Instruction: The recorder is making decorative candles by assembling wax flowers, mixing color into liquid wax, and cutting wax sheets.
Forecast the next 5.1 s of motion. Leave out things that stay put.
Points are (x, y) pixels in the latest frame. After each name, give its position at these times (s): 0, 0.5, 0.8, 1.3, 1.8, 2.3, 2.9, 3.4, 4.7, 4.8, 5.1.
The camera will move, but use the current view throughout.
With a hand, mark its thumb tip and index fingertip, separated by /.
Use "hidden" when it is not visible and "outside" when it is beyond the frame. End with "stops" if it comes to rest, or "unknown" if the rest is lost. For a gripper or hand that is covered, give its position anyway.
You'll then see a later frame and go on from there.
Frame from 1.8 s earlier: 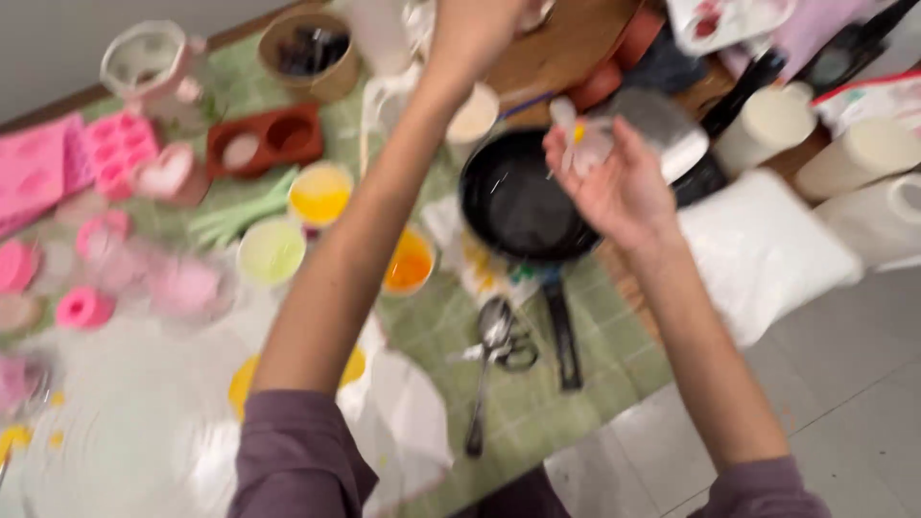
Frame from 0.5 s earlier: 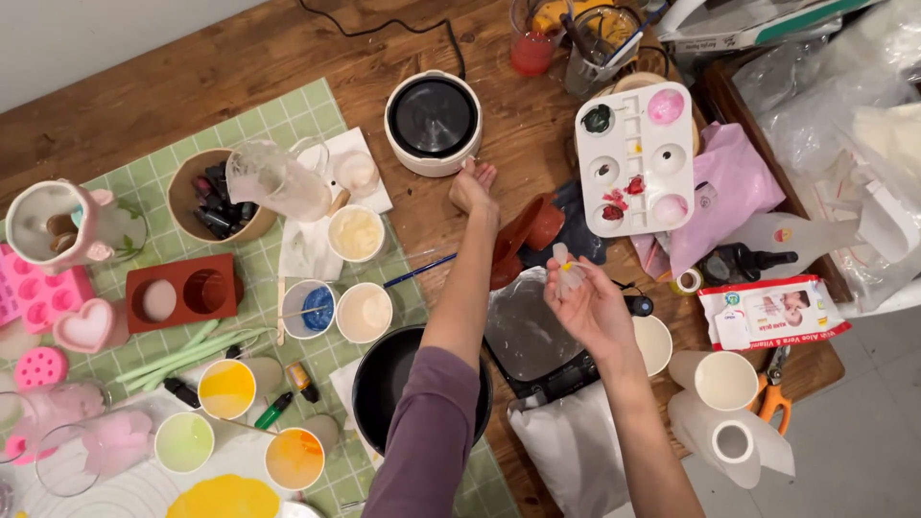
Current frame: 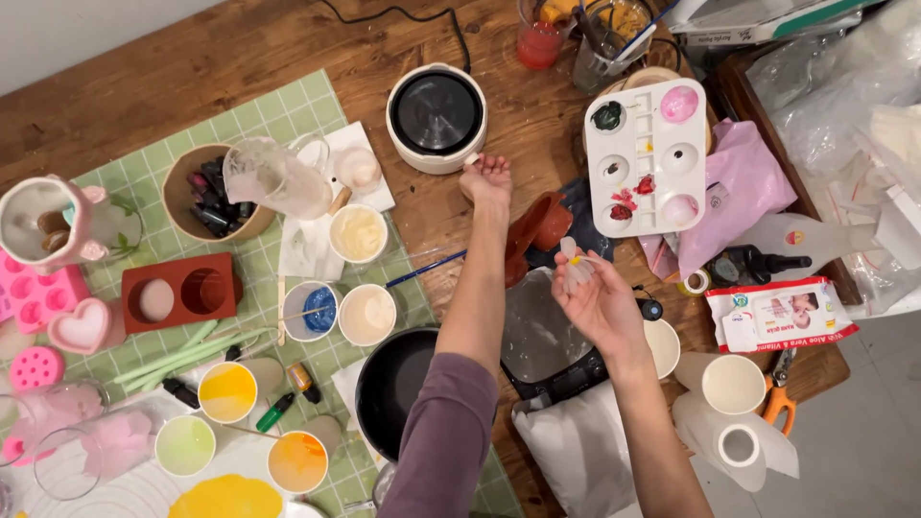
white wax flower with yellow center: (576, 266) (523, 285) (409, 405) outside outside outside outside outside stops
white leaf-shaped mold: outside outside outside outside outside outside outside outside (432, 487) (427, 480) (427, 480)
left hand: (468, 161)/(482, 158) (447, 203)/(482, 194) (375, 381)/(391, 352) outside outside outside outside outside outside outside outside
right hand: (594, 255)/(577, 249) (545, 267)/(522, 261) (437, 364)/(408, 367) (280, 509)/outside outside outside outside outside/(363, 508) (389, 493)/(387, 480) (372, 508)/(369, 495) (370, 496)/(366, 483)

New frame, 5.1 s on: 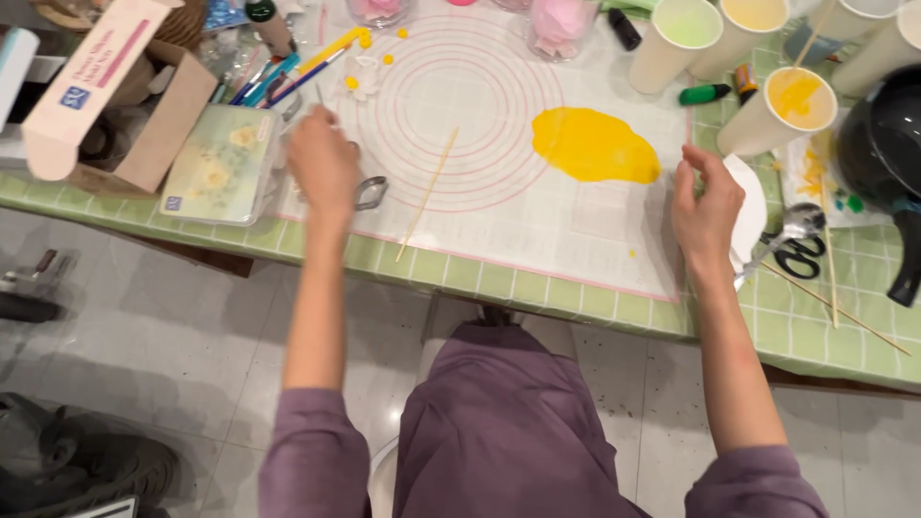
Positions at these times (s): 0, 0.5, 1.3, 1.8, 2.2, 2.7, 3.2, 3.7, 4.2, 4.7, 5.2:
left hand: (338, 139)/(338, 130) (324, 138)/(318, 128) (353, 107)/(349, 91) (533, 101)/(549, 79) (530, 103)/(543, 78) (536, 102)/(543, 66) (533, 99)/(532, 62) (541, 100)/(534, 61) (540, 99)/(530, 65) (542, 97)/(533, 66) (617, 59)/(611, 14)
right hand: (677, 166)/(684, 148) (666, 176)/(674, 147) (666, 182)/(674, 153) (666, 184)/(673, 150) (666, 186)/(670, 153) (667, 188)/(669, 155) (670, 187)/(675, 151) (670, 186)/(673, 151) (667, 187)/(671, 152) (667, 187)/(672, 153) (662, 178)/(669, 148)

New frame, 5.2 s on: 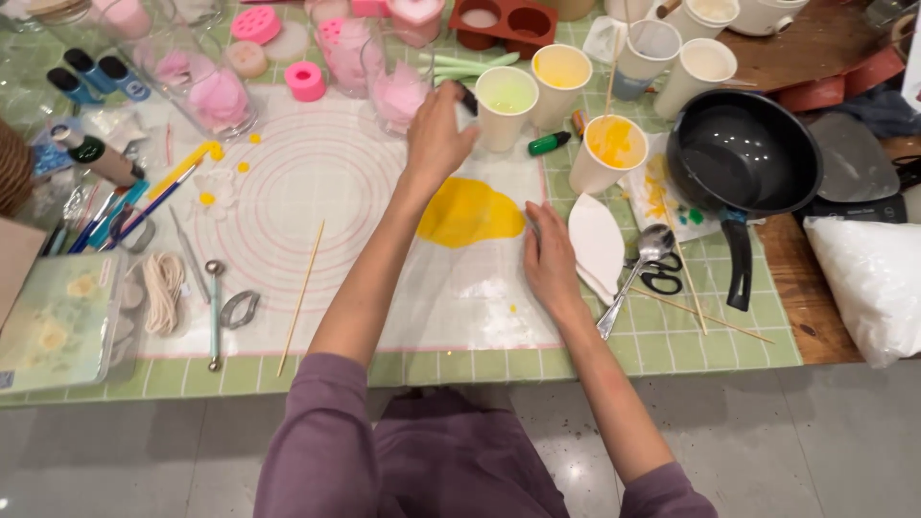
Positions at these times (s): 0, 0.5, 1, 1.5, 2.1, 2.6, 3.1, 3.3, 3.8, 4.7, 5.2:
paper cup of green wax: (505, 101) (486, 104) (432, 205) (530, 281) (518, 287) stops
green dye bottle: (543, 145) (543, 145) (550, 153) (559, 161) (575, 188) (531, 212) (511, 231) (511, 232) (479, 233) (505, 245) (512, 250)
black dye bottle cap: (561, 138) (561, 138) (565, 135) (569, 132) (601, 153) (566, 187) (547, 205) (547, 208) (493, 229) (588, 230) (571, 233)
wooden skewer: (301, 298) (301, 298) (301, 298) (301, 298) (317, 271) (267, 288) stops
left hand: (470, 133)/(454, 97) (497, 134)/(475, 55) (446, 253)/(427, 129) (536, 328)/(547, 217) (330, 254)/(316, 251) (357, 234)/(335, 207) (529, 244)/(511, 213) (531, 241)/(514, 214) (470, 224)/(480, 235) (523, 258)/(521, 249) (534, 263)/(510, 256)
right hand: (532, 232)/(531, 206) (529, 222)/(530, 194) (529, 154)/(545, 149) (555, 170)/(567, 146) (595, 170)/(584, 164) (557, 200)/(552, 178) (550, 201)/(546, 197) (544, 209)/(544, 199) (496, 222)/(488, 196) (580, 237)/(583, 220) (565, 240)/(568, 224)

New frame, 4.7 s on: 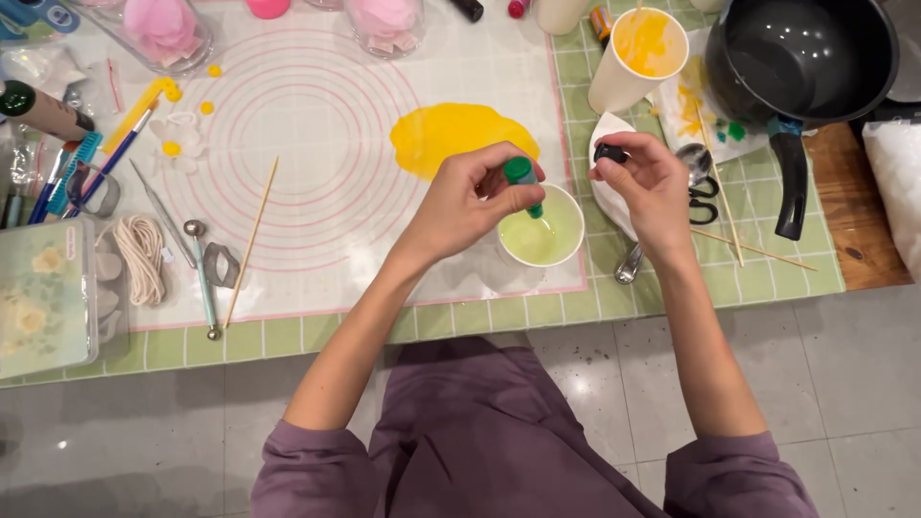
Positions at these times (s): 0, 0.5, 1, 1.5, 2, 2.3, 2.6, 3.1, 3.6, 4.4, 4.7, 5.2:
green dye bottle: (522, 181) (531, 184) (533, 186) (525, 167) (524, 142) (506, 131) (506, 105) (543, 79) (480, 73) (482, 109) (493, 115) (489, 109)
black dye bottle cap: (610, 154) (590, 158) (586, 158) (592, 154) (570, 142) (555, 128) (540, 152) (589, 134) (548, 103) (524, 98) (527, 109) (526, 99)
left hand: (543, 195)/(538, 184) (556, 199)/(526, 193) (558, 201)/(525, 193) (540, 175)/(530, 174) (525, 148)/(531, 125) (514, 137)/(518, 111) (500, 109)/(505, 84) (516, 94)/(520, 70) (474, 83)/(478, 59) (496, 107)/(499, 85) (505, 108)/(514, 98) (500, 105)/(509, 92)
right hand: (601, 163)/(605, 142) (584, 168)/(586, 148) (582, 167)/(582, 147) (604, 151)/(585, 142) (559, 159)/(564, 129) (640, 95)/(567, 94) (582, 110)/(574, 56) (591, 128)/(601, 110) (550, 120)/(555, 86) (536, 112)/(529, 83) (542, 101)/(540, 100) (538, 116)/(536, 51)

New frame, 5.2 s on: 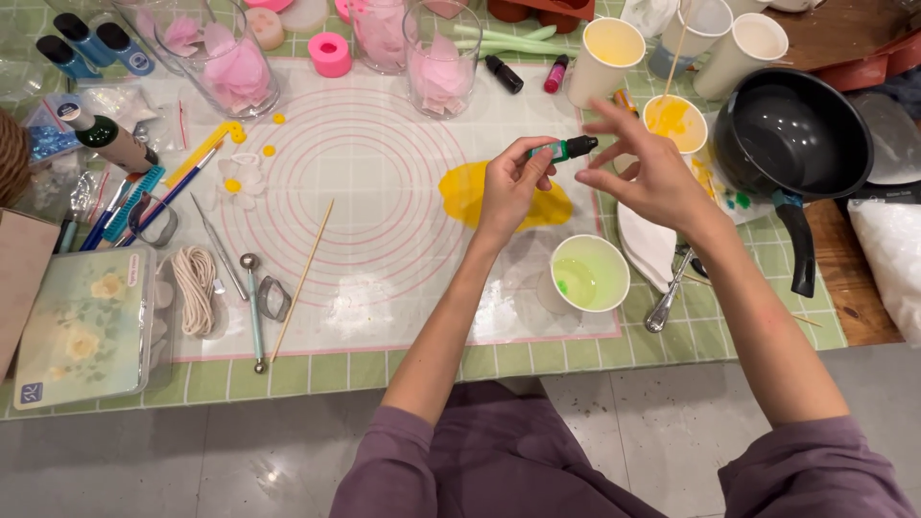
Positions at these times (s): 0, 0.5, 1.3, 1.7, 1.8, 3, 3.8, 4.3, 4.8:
green dye bottle: (550, 151) (558, 156) (535, 94) (539, 99) (548, 100) stops
black dye bottle cap: (581, 145) (593, 148) (545, 80) (546, 81) (555, 83) stops
wooden stirring skewer: (735, 230) (735, 230) (735, 230) (747, 219) (753, 207) (600, 242) (613, 240) stops
left hand: (549, 151)/(556, 141) (552, 157)/(562, 151) (522, 114)/(515, 91) (520, 115)/(514, 74) (521, 111)/(518, 71) (617, 245)/(603, 246) (624, 251)/(602, 257) stops
right hand: (592, 159)/(590, 107) (578, 164)/(584, 148) (720, 258)/(719, 235) (755, 266)/(762, 269) (762, 261)/(766, 263) (558, 307)/(590, 241) stops

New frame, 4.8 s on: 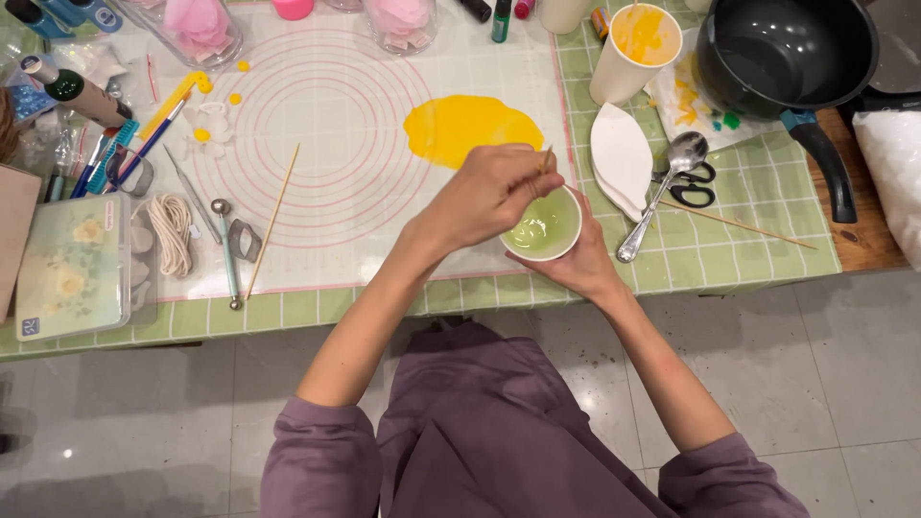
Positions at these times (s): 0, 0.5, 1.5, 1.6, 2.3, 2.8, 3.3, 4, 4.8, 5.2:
paper cup of green wax: (543, 224) (542, 223) (544, 223) (540, 224) (541, 224) (543, 225) (550, 224) (566, 195) (562, 205) (572, 199)
wooden stirring skewer: (544, 170) (546, 166) (543, 173) (547, 175) (551, 172) (555, 178) (550, 182) (518, 159) (583, 139) (584, 139)
left hand: (560, 190)/(544, 191) (558, 185)/(543, 191) (558, 188)/(540, 190) (556, 189)/(542, 191) (563, 187)/(545, 186) (563, 195)/(544, 197) (569, 194)/(557, 190) (536, 164)/(531, 178) (593, 156)/(574, 165) (598, 155)/(581, 163)
right hand: (513, 255)/(543, 185) (512, 254)/(547, 182) (511, 254)/(546, 180) (511, 255)/(546, 180) (510, 256)/(547, 177) (511, 255)/(545, 183) (524, 239)/(560, 182) (530, 228)/(573, 174) (523, 232)/(572, 169) (529, 225)/(576, 170)

